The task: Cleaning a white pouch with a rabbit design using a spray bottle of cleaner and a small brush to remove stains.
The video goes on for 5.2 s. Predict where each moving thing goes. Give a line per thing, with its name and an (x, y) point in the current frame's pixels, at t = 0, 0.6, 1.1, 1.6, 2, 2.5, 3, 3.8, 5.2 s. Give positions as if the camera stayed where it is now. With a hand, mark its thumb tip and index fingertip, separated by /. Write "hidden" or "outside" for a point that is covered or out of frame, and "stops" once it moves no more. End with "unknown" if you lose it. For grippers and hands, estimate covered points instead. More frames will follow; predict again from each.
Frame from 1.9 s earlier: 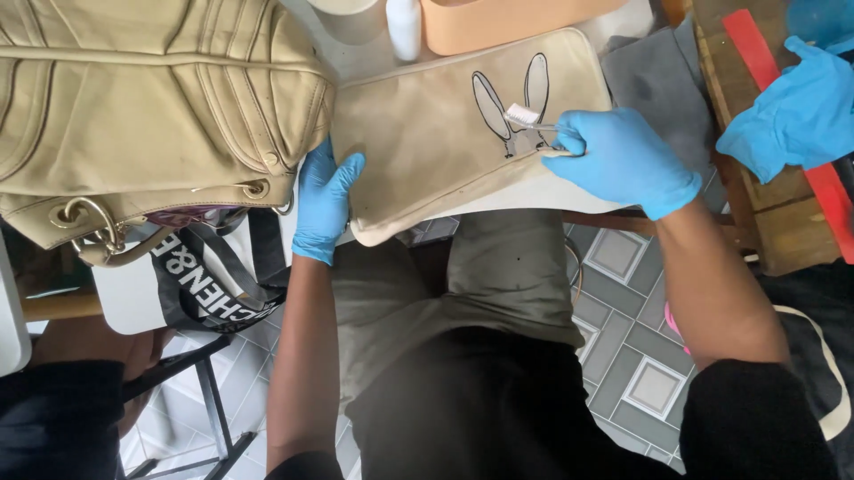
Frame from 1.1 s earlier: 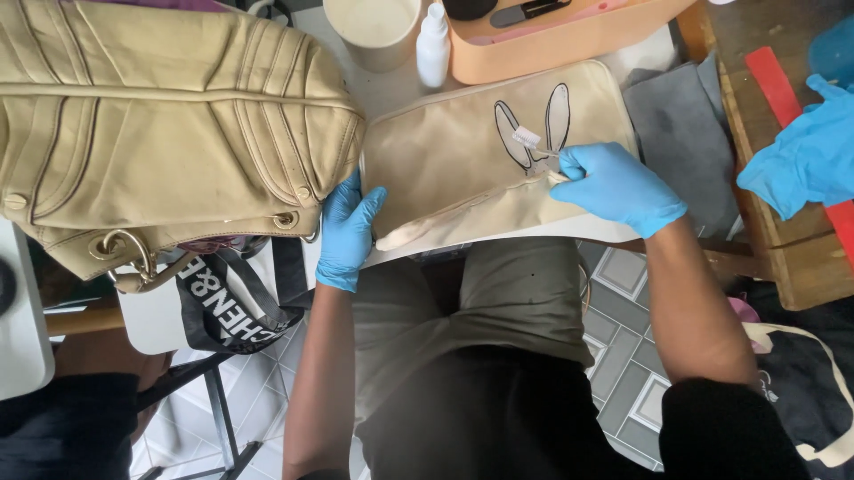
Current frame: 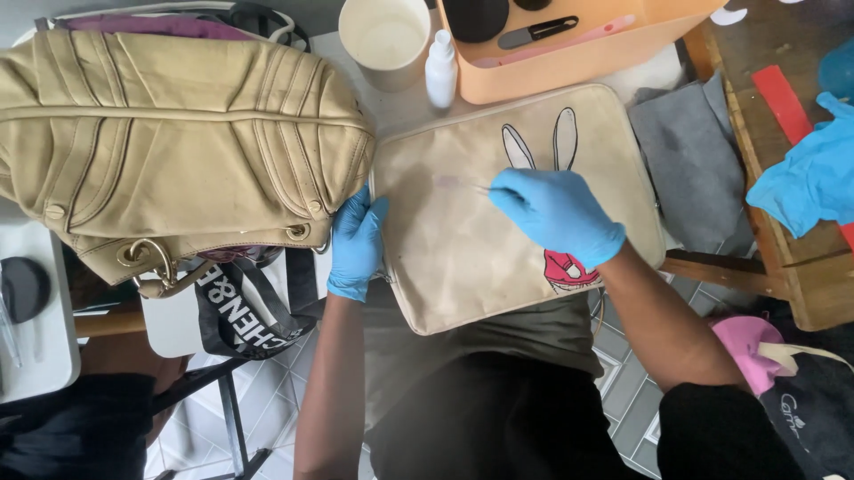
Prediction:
clear toothbrush: (486, 191) (498, 174) (496, 163) (435, 164) (434, 166) (433, 169) (423, 185) (424, 197) (431, 168)
left hand: (381, 197)/(375, 171) (409, 186)/(394, 170) (393, 186)/(386, 152) (384, 181)/(352, 153) (385, 174)/(346, 165) (365, 189)/(327, 180) (353, 200)/(322, 191) (357, 213)/(345, 206) (396, 221)/(383, 188)
right hand: (499, 193)/(500, 195) (501, 188)/(500, 170) (509, 179)/(496, 159) (460, 176)/(438, 158) (459, 173)/(434, 159) (453, 175)/(430, 165) (448, 181)/(428, 178) (446, 196)/(432, 191) (454, 180)/(436, 164)

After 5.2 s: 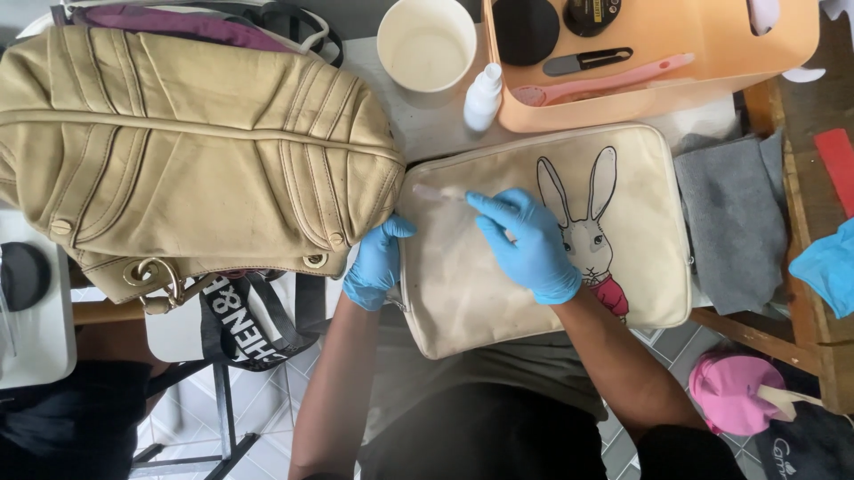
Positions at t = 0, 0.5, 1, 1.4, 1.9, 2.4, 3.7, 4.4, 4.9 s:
clear toothbrush: (462, 199) (461, 208) (460, 207) (474, 197) (484, 195) (468, 208) (459, 212) (461, 211) (459, 227)
left hand: (414, 241)/(403, 202) (416, 241)/(421, 205) (426, 244)/(436, 210) (423, 251)/(435, 221) (421, 245)/(426, 210) (422, 250)/(425, 203) (416, 242)/(424, 201) (447, 253)/(451, 211) (437, 271)/(445, 228)
right hand: (484, 212)/(468, 196) (483, 219)/(468, 205) (476, 222)/(458, 209) (484, 211)/(473, 195) (495, 205)/(493, 183) (482, 223)/(467, 204) (479, 230)/(462, 216) (487, 227)/(471, 212) (486, 235)/(467, 223)

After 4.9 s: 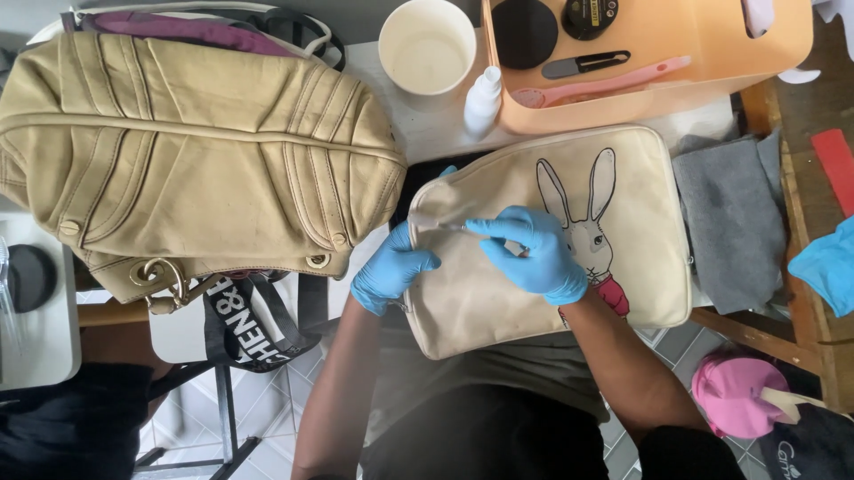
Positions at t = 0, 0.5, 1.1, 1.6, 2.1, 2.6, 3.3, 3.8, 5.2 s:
clear toothbrush: (460, 227) (460, 231) (457, 240) (487, 202) (480, 198) (469, 207) (446, 253) (460, 266) (565, 216)
white spray bottle: (483, 103) (483, 103) (483, 103) (483, 103) (483, 103) (483, 103) (483, 103) (483, 103) (569, 143)
left hand: (439, 271)/(447, 229) (439, 274)/(449, 222) (442, 281)/(451, 228) (439, 277)/(449, 218) (438, 270)/(445, 205) (441, 268)/(448, 209) (394, 200)/(420, 186) (380, 189)/(411, 180) (407, 215)/(389, 169)
right hand: (487, 235)/(469, 222) (487, 237)/(471, 227) (485, 242)/(467, 232) (509, 216)/(494, 201) (505, 216)/(489, 199) (495, 226)/(475, 208) (469, 252)/(446, 255) (485, 269)/(473, 271) (609, 144)/(634, 113)

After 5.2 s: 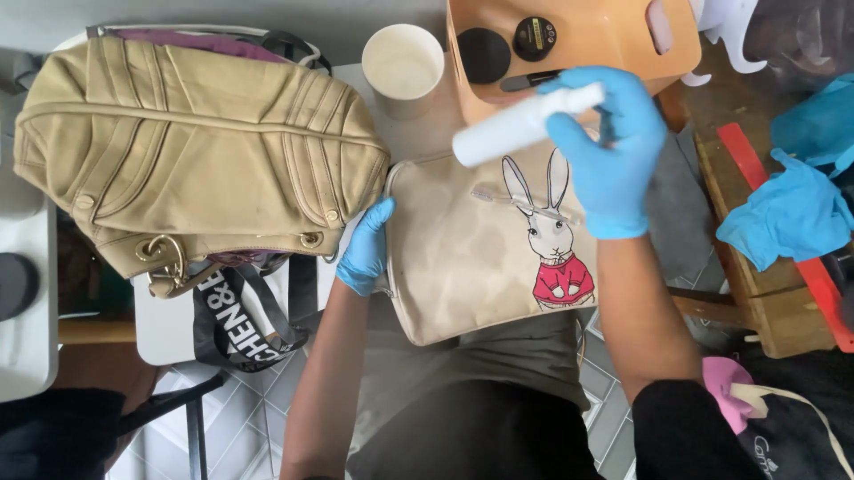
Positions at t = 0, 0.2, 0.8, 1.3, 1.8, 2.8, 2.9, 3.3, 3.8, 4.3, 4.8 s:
cream pouch with rabbit design: (514, 236) (505, 233) (511, 233) (522, 232) (522, 232) (522, 232) (522, 232) (522, 232) (525, 235) (527, 225) (527, 225)
clear toothbrush: (523, 207) (523, 207) (523, 207) (523, 207) (523, 207) (523, 207) (523, 207) (523, 207) (534, 209) (457, 266) (469, 303)
white spray bottle: (523, 124) (603, 207) (603, 285) (600, 297) (593, 295) (596, 311) (601, 311) (626, 304) (569, 216) (515, 300) (540, 307)
tan leather handbag: (204, 147) (204, 147) (204, 147) (204, 147) (193, 141) (160, 111) (163, 116) (179, 123) stops
left hand: (391, 200)/(372, 167) (415, 212)/(387, 178) (426, 219)/(381, 168) (413, 276)/(406, 239) (327, 213)/(335, 140) (311, 129)/(299, 122) (313, 140)/(304, 139) (376, 246)/(373, 248) (440, 331)/(409, 327) (493, 288)/(493, 270) (479, 317)/(473, 360)
right hand: (552, 114)/(566, 83) (633, 175)/(656, 128) (636, 247)/(627, 215) (621, 261)/(602, 228) (614, 258)/(594, 226) (590, 290)/(582, 271) (597, 293)/(591, 273) (620, 287)/(624, 291) (569, 228)/(574, 213) (488, 305)/(494, 292) (561, 275)/(534, 313)

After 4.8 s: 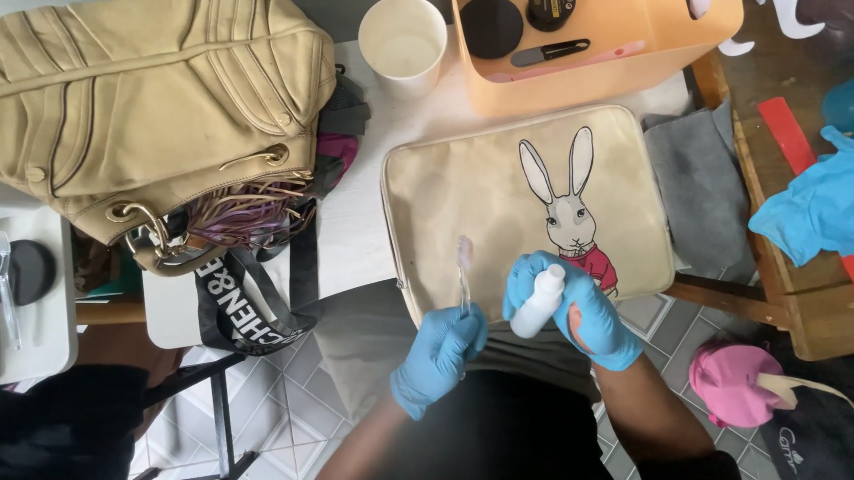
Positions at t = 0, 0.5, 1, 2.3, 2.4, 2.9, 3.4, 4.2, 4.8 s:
clear toothbrush: (464, 295) (492, 317) (505, 328) (507, 338) (507, 338) (507, 336) (472, 311) (436, 325) (472, 329)
white spray bottle: (538, 303) (538, 309) (537, 288) (539, 281) (539, 281) (537, 281) (603, 196) (609, 159) (604, 161)
left hand: (471, 312)/(466, 355) (496, 344)/(486, 367) (507, 355)/(495, 381) (509, 359)/(500, 390) (507, 359)/(499, 390) (509, 354)/(502, 388) (465, 333)/(452, 370) (440, 342)/(439, 373) (477, 343)/(488, 370)
right hand: (558, 272)/(529, 310) (581, 258)/(522, 320) (536, 276)/(522, 287) (542, 270)/(528, 277) (542, 269)/(529, 277) (542, 272)/(528, 280) (595, 205)/(603, 179) (602, 183)/(648, 131) (488, 360)/(454, 320)

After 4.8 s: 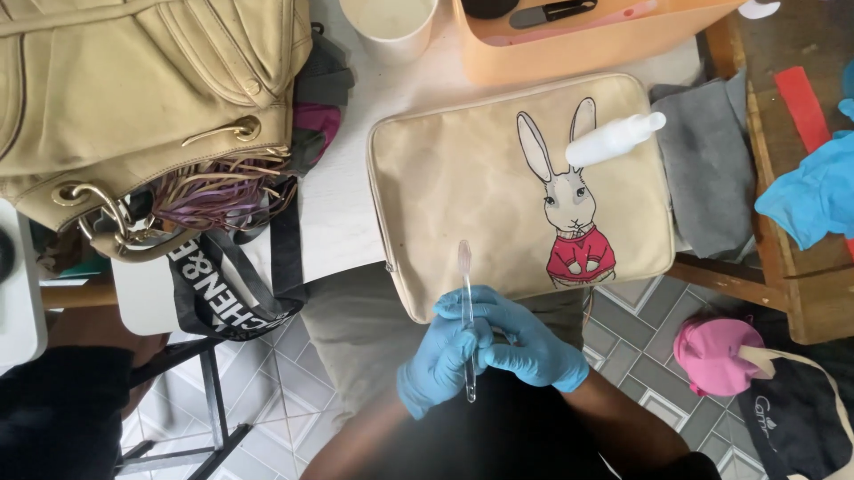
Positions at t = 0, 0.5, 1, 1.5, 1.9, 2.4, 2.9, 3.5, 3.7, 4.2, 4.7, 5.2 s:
clear toothbrush: (468, 320) (492, 303) (426, 251) (419, 211) (423, 246) (429, 236) (425, 216) (419, 172) (415, 177) (416, 167) (415, 156) (414, 143)
left hand: (473, 335)/(485, 360) (467, 347)/(479, 351) (387, 185)/(342, 139) (379, 190)/(360, 157) (375, 188)/(359, 158) (361, 181)/(358, 158) (354, 185)/(361, 163) (394, 246)/(362, 160) (397, 248)/(359, 152) (399, 250)/(351, 147) stops
right hand: (485, 352)/(449, 307) (496, 311)/(477, 316) (449, 242)/(422, 244) (442, 210)/(417, 210) (443, 236)/(424, 240) (447, 224)/(446, 230) (439, 208)/(448, 212) (434, 170)/(452, 181) (425, 174)/(443, 182) (429, 166)/(434, 172) (427, 155)/(431, 158) (422, 138)/(439, 153)

